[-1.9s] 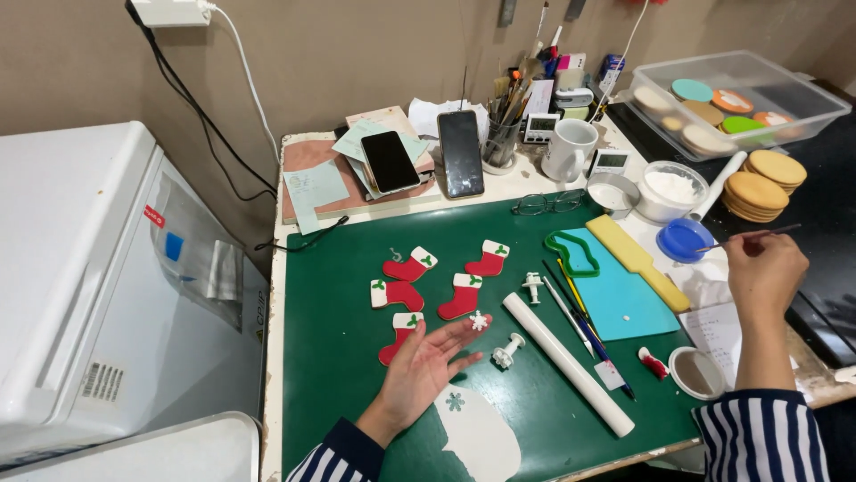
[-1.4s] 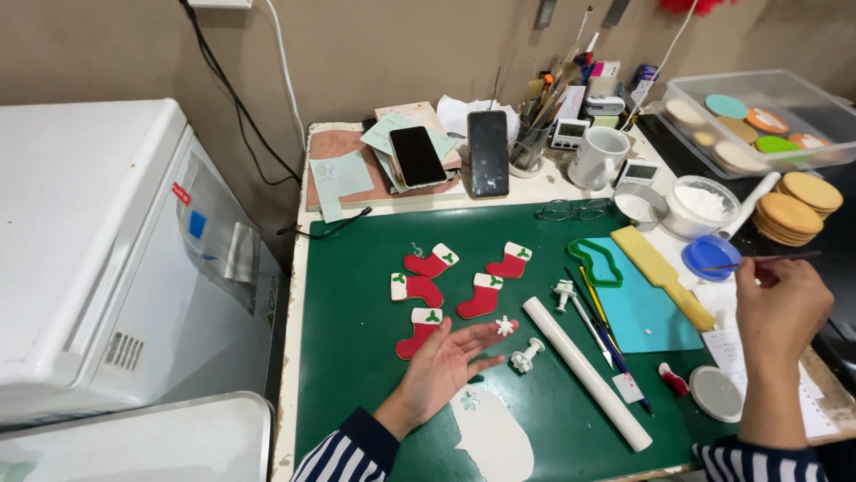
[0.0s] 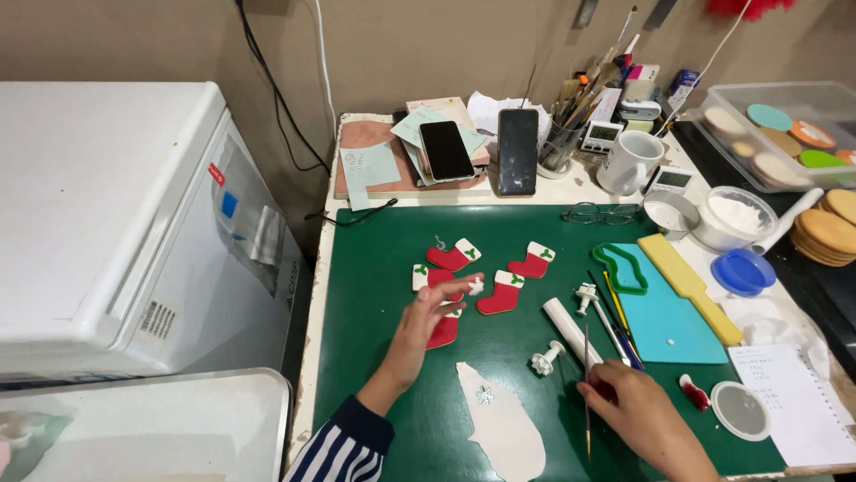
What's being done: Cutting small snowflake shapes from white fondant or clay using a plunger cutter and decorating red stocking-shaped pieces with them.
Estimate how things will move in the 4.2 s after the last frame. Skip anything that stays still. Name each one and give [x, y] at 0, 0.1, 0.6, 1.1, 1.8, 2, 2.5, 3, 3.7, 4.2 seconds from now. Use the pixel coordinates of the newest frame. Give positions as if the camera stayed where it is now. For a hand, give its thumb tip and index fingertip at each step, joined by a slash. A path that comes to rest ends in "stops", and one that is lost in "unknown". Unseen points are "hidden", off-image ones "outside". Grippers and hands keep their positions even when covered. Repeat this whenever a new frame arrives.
thin purple paintbrush: [587, 388] [583, 407] [604, 409] stops
small white fondant snowflake: [475, 285] [456, 291] [439, 323] [444, 322] stops
left hand: [427, 287]/[477, 287] [413, 291]/[458, 293] [429, 335]/[444, 321] [442, 343]/[445, 320] [449, 349]/[446, 322] [450, 349]/[446, 324] [448, 346]/[445, 321] [444, 344]/[443, 320] [442, 342]/[442, 326] [443, 344]/[444, 318]
right hand: [578, 388]/[583, 397] [574, 388]/[586, 395] [482, 316]/[472, 303] [495, 311]/[485, 301] [498, 311]/[489, 303] [497, 312]/[486, 304] [499, 325]/[458, 315] [500, 330]/[454, 315] [499, 329]/[458, 317] [499, 330]/[460, 329]

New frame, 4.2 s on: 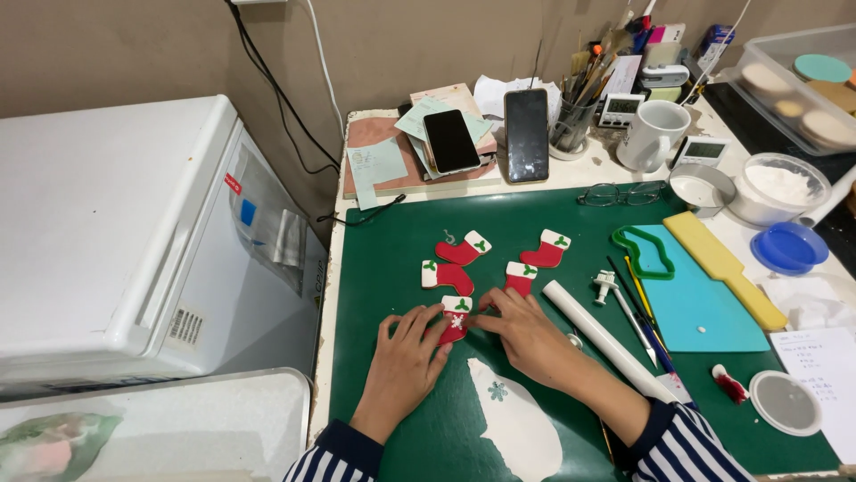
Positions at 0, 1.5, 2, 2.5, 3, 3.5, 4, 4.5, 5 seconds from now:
white snowflake plunger cutter: [575, 341] [722, 189] [773, 183] [774, 173] [785, 140] [770, 172] [782, 175] [631, 289] [521, 392]
left hand: [450, 344]/[450, 318] [449, 344]/[448, 307] [434, 335]/[439, 317] [431, 329]/[436, 312] [431, 326]/[439, 314] [432, 327]/[439, 314] [433, 328]/[441, 315] [439, 334]/[448, 318] [440, 345]/[452, 329]
right hand: [509, 328]/[468, 328] [767, 217]/[736, 182] [768, 182]/[788, 180] [770, 169]/[788, 173] [800, 130]/[803, 131] [780, 167]/[781, 169] [793, 174]/[789, 175] [623, 303]/[612, 286] [516, 403]/[508, 391]

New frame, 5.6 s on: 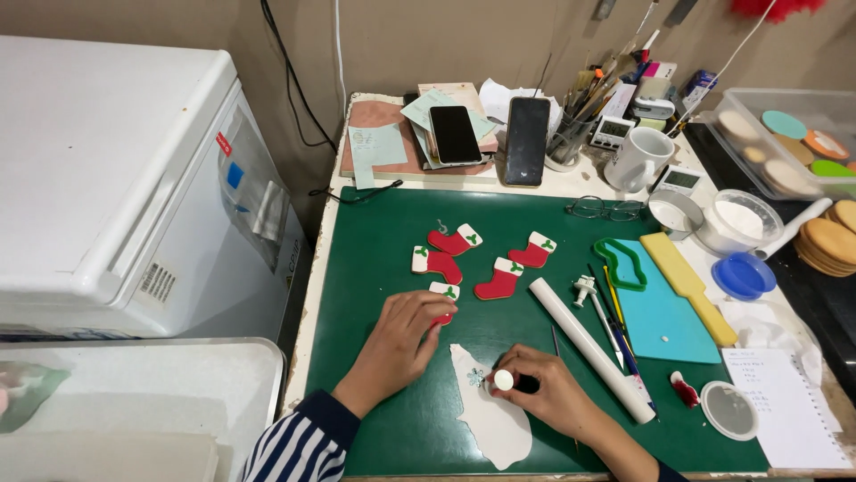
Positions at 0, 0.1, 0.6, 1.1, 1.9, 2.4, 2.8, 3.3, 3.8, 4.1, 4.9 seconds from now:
white snowflake plunger cutter: [499, 382] [499, 382] [502, 384] [498, 380] [498, 379] [498, 381] [498, 380] [520, 343] [507, 324] [510, 321] [522, 317]
small white fondant snowflake: hidden hidden hidden hidden hidden hidden hidden [515, 348] [506, 325] [504, 324] [512, 323]
left hand: [438, 326]/[455, 312] [462, 331]/[476, 310] [515, 375]/[527, 321] [473, 304]/[485, 285] [468, 303]/[482, 285] [462, 306]/[481, 290] [462, 311]/[484, 295] [484, 329]/[499, 315] [500, 339]/[506, 309] [498, 338]/[503, 306] [501, 335]/[505, 320]
right hand: [492, 393]/[485, 382] [490, 393]/[483, 382] [490, 391]/[494, 388] [488, 391]/[484, 384] [488, 391]/[484, 387] [488, 393]/[485, 388] [488, 393]/[484, 385] [528, 338]/[516, 325] [523, 319]/[504, 307] [514, 334]/[503, 307] [518, 330]/[518, 297]

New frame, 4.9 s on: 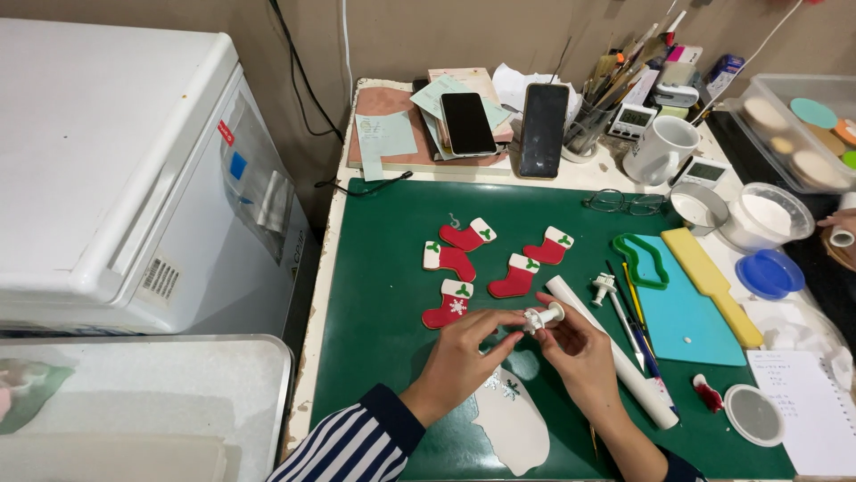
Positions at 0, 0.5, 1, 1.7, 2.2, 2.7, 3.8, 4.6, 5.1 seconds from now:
thin purple paintbrush: [594, 439] [594, 439] [594, 439] [594, 439] [594, 439] [594, 439] [594, 439] [629, 349] [617, 342]
white snowflake plunger cutter: [542, 317] [542, 319] [546, 322] [548, 324] [551, 317] [545, 321] [569, 341] stops
left hand: [520, 337]/[526, 322] [521, 335]/[519, 322] [523, 336]/[520, 327] [524, 335]/[523, 331] [525, 339]/[525, 331] [526, 337]/[526, 331] [516, 328]/[526, 325] [505, 322]/[531, 328] [505, 322]/[532, 329]
right hand: [537, 331]/[536, 296] [534, 336]/[542, 291] [537, 340]/[554, 289] [538, 338]/[560, 294] [542, 333]/[564, 285] [536, 338]/[557, 284] [559, 347]/[577, 307] [616, 343]/[613, 340] [608, 339]/[604, 335]

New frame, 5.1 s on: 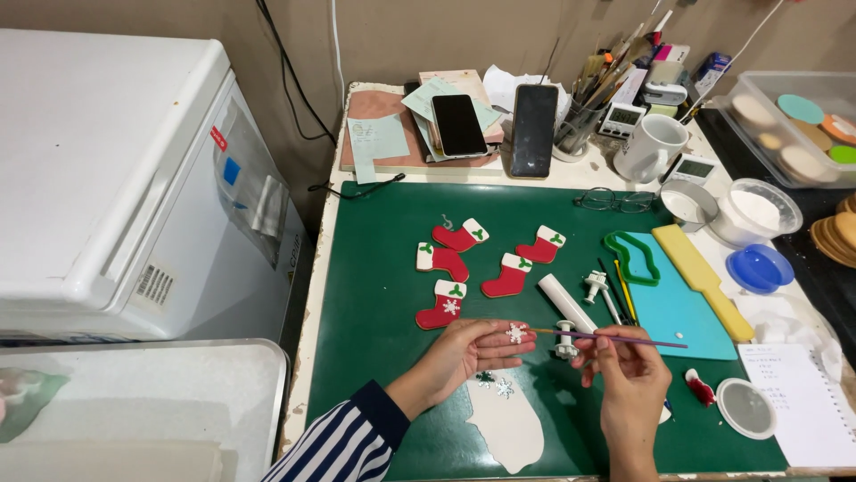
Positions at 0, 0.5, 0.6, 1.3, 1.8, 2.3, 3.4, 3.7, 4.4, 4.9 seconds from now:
thin purple paintbrush: [609, 337] [614, 340] [617, 340] [613, 350] [613, 349] [614, 347] [561, 414] stops
small white fondant snowflake: [515, 333] [515, 333] [508, 327] [433, 304] [431, 314] stops
left hand: [499, 320]/[526, 326] [512, 330]/[527, 328] [509, 323]/[521, 325] [434, 306]/[433, 308] [440, 311]/[436, 312] [448, 328]/[438, 309] [432, 333]/[432, 312] [433, 329]/[428, 312] [427, 322]/[426, 308] [427, 318]/[430, 312]
right hand: [601, 335]/[597, 331] [611, 336]/[606, 334] [612, 334]/[608, 333] [593, 346]/[592, 338] [591, 347]/[592, 339] [592, 348]/[592, 338] [509, 332]/[499, 318] [476, 327]/[443, 319] [483, 331]/[443, 311] [485, 333]/[442, 312]

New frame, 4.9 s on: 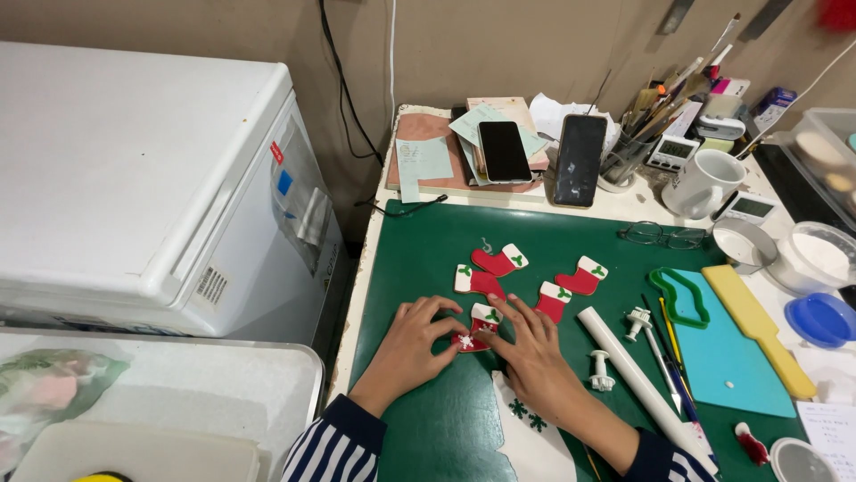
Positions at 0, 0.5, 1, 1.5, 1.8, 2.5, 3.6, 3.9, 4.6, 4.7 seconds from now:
small white fondant snowflake: [487, 330] [487, 330] [487, 330] [487, 330] [487, 330] [487, 330] [484, 334] [439, 317] [437, 263] [437, 263]
small white fondant snowflake: [465, 340] [465, 340] [465, 340] [465, 340] [465, 340] [465, 340] [463, 345] [418, 329] [421, 276] [421, 276]
red stocking cookie with white cuff: [477, 329] [477, 329] [477, 329] [477, 329] [477, 329] [477, 329] [476, 333] [432, 318] [432, 265] [432, 265]
left hand: [460, 342]/[463, 337] [437, 332]/[457, 339] [432, 339]/[468, 334] [426, 337]/[463, 333] [424, 337]/[466, 330] [433, 340]/[468, 341] [466, 356]/[474, 295] [418, 346]/[426, 273] [507, 316]/[477, 253] [507, 311]/[478, 252]
right hand: [517, 362]/[475, 337] [511, 364]/[474, 347] [514, 364]/[473, 335] [514, 367]/[462, 344] [512, 362]/[475, 338] [533, 346]/[496, 336] [546, 330]/[528, 316] [554, 329]/[533, 310] [568, 316]/[561, 287] [568, 317]/[560, 288]

